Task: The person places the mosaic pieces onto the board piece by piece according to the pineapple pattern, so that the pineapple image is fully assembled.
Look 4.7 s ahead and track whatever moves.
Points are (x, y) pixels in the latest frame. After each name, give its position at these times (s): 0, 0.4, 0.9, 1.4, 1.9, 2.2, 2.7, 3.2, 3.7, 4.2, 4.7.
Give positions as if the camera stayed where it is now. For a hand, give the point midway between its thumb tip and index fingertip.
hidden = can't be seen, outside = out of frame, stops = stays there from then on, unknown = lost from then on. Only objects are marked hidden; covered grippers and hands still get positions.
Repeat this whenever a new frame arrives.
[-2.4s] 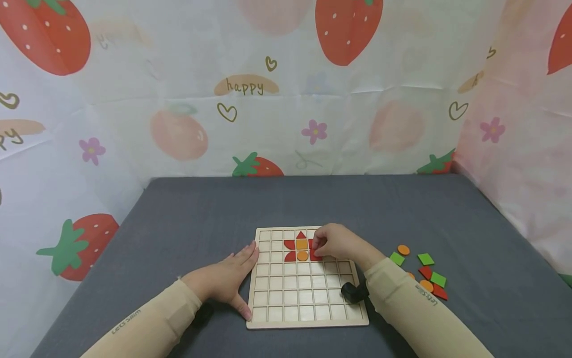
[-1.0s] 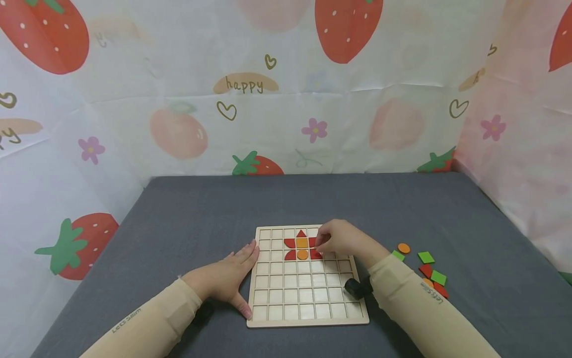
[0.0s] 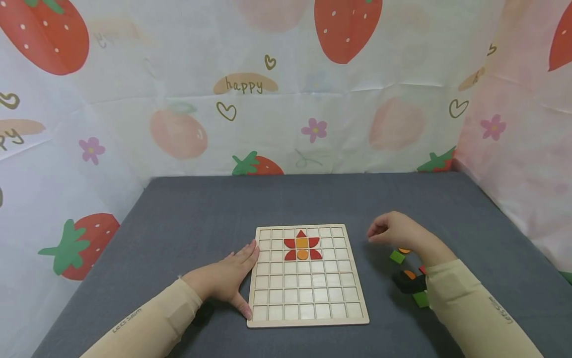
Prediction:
green square tile: (397, 257) (397, 257) (397, 257) (395, 256) (394, 256) (396, 260) (381, 250) (346, 246) (318, 255) (305, 263) (304, 266)
right hand: (360, 235) (375, 242) (383, 248) (383, 253) (383, 253) (383, 253) (372, 241) (341, 239) (315, 246) (304, 253) (303, 257)

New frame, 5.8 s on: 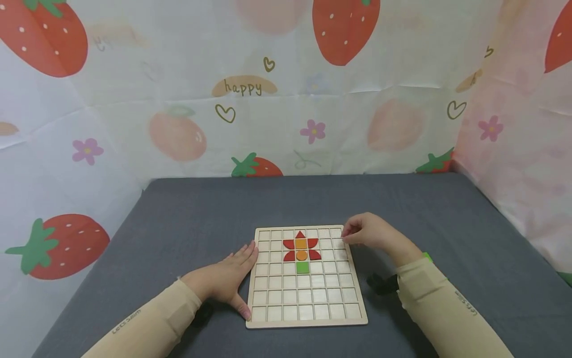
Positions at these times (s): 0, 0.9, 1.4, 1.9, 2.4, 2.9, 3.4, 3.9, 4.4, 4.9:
orange round tile: (404, 248) (404, 248) (404, 248) (403, 249) (379, 240) (332, 245) (301, 254) (291, 263) (289, 268) (289, 268)
right hand: (336, 236) (385, 238) (392, 245) (392, 244) (371, 234) (327, 239) (299, 249) (289, 255) stops

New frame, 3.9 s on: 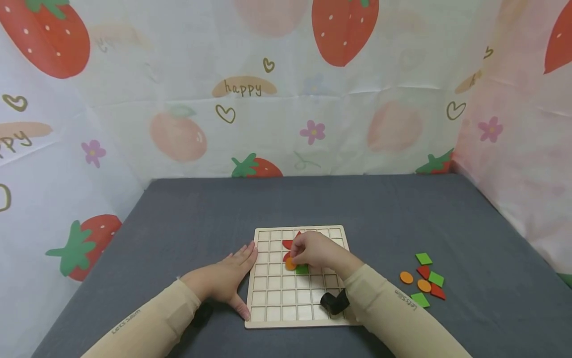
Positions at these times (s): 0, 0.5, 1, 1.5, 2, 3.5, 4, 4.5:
right hand: (288, 255) (285, 259) (288, 257) (303, 245) (336, 233) (391, 265) (393, 271) (396, 275)

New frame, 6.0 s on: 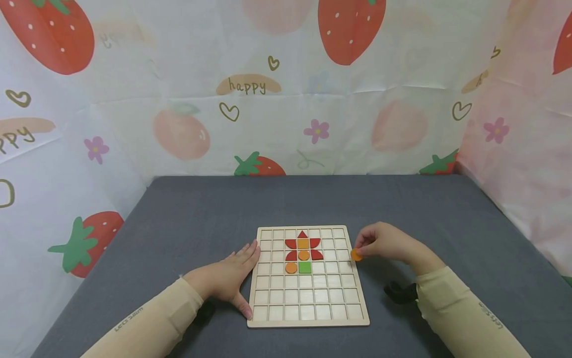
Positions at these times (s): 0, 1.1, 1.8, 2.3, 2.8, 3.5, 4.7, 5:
orange round tile: (356, 255) (319, 264) stops
right hand: (348, 248) (314, 255) (313, 257) (313, 257) (323, 250) (370, 242) (429, 273) (429, 275)

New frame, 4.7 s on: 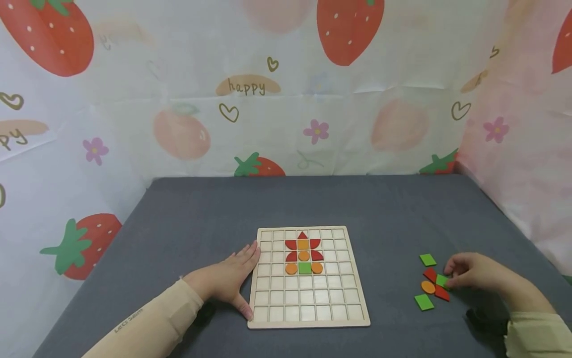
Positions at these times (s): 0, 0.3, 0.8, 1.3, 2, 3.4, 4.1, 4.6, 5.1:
green square tile: (442, 280) (443, 281) (442, 281) (430, 260) (362, 254) (294, 275) (292, 281) stops
right hand: (430, 273) (430, 276) (431, 274) (417, 255) (355, 248) (293, 266) (292, 270) (293, 271) (296, 264)

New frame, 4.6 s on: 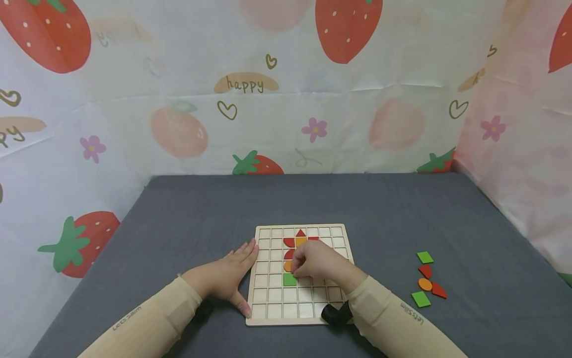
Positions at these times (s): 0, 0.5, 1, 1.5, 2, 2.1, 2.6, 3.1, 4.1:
orange round tile: (425, 284) (425, 284) (425, 284) (425, 284) (425, 284) (425, 284) (425, 285) (425, 286) (389, 255)
right hand: (291, 268) (294, 262) (327, 245) (370, 245) (404, 260) (407, 264) (411, 276) (412, 279) (378, 248)

